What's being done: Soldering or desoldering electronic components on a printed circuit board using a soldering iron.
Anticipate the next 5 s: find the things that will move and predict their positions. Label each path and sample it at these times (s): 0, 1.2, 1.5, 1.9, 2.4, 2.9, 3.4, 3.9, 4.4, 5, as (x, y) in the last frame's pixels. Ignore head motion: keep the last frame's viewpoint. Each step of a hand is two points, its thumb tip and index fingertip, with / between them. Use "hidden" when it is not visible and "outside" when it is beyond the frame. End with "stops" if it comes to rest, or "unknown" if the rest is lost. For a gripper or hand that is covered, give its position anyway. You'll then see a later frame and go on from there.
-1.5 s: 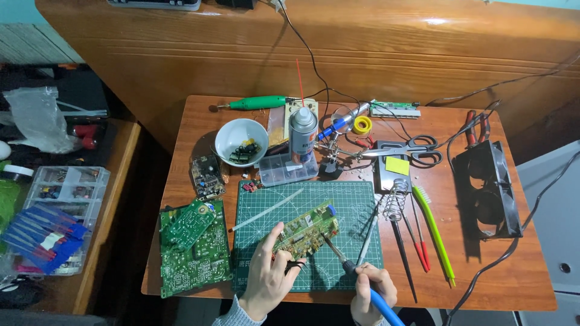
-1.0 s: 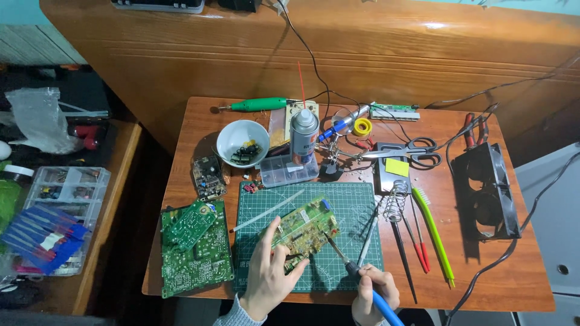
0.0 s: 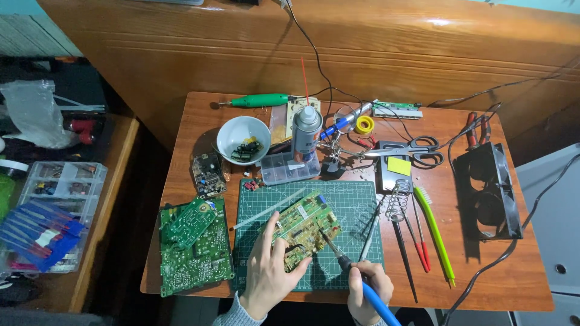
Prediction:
black curved tweezers: (292, 248) (292, 248) (292, 248) (292, 247) (292, 248) (292, 248) (292, 247) (291, 247) (289, 245) (300, 265)
left hand: (308, 258)/(284, 255) (308, 256)/(284, 254) (309, 257)/(284, 255) (309, 257)/(284, 255) (308, 256)/(283, 255) (308, 257)/(284, 255) (308, 256)/(283, 255) (309, 258)/(286, 252) (313, 262)/(285, 247) (313, 270)/(286, 263)
right hand: (355, 268)/(354, 269) (358, 269)/(355, 276) (359, 270)/(357, 278) (357, 266)/(355, 273) (361, 270)/(358, 275) (361, 270)/(358, 274) (359, 267)/(356, 270) (360, 268)/(358, 272) (364, 271)/(361, 272) (364, 277)/(362, 277)

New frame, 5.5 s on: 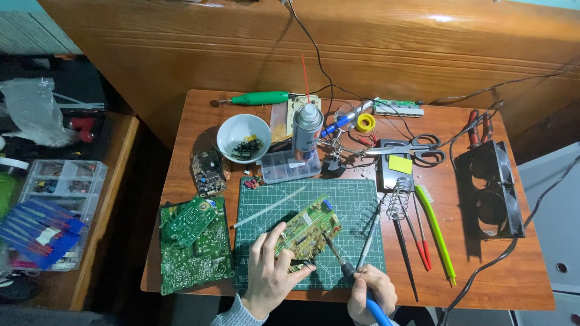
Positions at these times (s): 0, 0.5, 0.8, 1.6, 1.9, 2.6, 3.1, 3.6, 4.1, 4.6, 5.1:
blue-handled soldering iron: (357, 281) (357, 280) (358, 281) (359, 280) (361, 281) (366, 281) stops
black curved tweezers: (300, 263) (299, 260) (298, 259) (297, 256) (298, 258) (303, 283) (304, 288) (303, 286) (304, 287) (304, 288) (288, 251)
left hand: (314, 270)/(286, 260) (314, 267)/(287, 258) (314, 266)/(287, 257) (314, 265)/(286, 254) (314, 265)/(287, 256) (311, 264)/(288, 273) (310, 266)/(290, 274) (308, 264)/(289, 274) (309, 265)/(289, 274) (310, 265)/(290, 275) (304, 253)/(283, 251)
right hand: (361, 277)/(355, 279) (361, 276)/(355, 277) (361, 276)/(356, 278) (361, 274)/(357, 276) (363, 274)/(358, 276) (377, 276)/(368, 276) (376, 274)/(366, 275) (378, 275)/(369, 275) (379, 275)/(369, 274) (378, 274)/(369, 275) (372, 268)/(365, 270)

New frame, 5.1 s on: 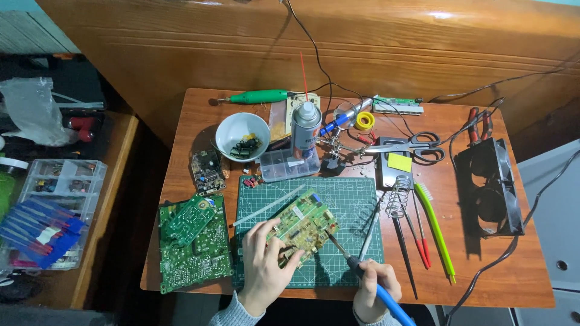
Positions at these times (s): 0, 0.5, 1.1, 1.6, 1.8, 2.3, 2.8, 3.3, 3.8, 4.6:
left hand: (303, 251)/(282, 249) (315, 259)/(288, 244) stops
right hand: (371, 266)/(364, 267) (364, 262)/(356, 262) (363, 262)/(355, 263) (361, 263)/(354, 266) (356, 264)/(353, 264) (352, 262)/(349, 263) (351, 264)/(348, 266) (354, 263)/(352, 267) (360, 262)/(354, 262) (355, 264)/(352, 267)

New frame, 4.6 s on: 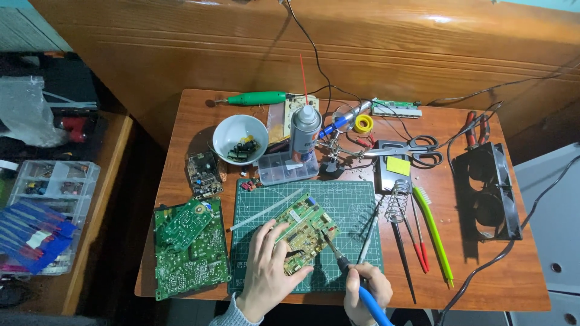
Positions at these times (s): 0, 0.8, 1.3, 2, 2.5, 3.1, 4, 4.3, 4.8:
black curved tweezers: (294, 253) (295, 255) (293, 254) (284, 243) (288, 245) (291, 244) (293, 238) (295, 236) (287, 220)
left hand: (313, 268)/(287, 255) (313, 270)/(287, 257) (314, 270)/(287, 256) (295, 246)/(299, 231) (288, 241)/(301, 235) (287, 239)/(303, 234) (291, 237)/(306, 230) (292, 238)/(307, 230) (286, 223)/(287, 219)
right hand: (353, 269)/(351, 272) (354, 275)/(350, 278) (358, 274)/(355, 277) (366, 278)/(362, 277) (366, 277)/(362, 278) (364, 277)/(360, 278) (365, 275)/(361, 278) (366, 275)/(361, 278) (364, 274)/(359, 273)

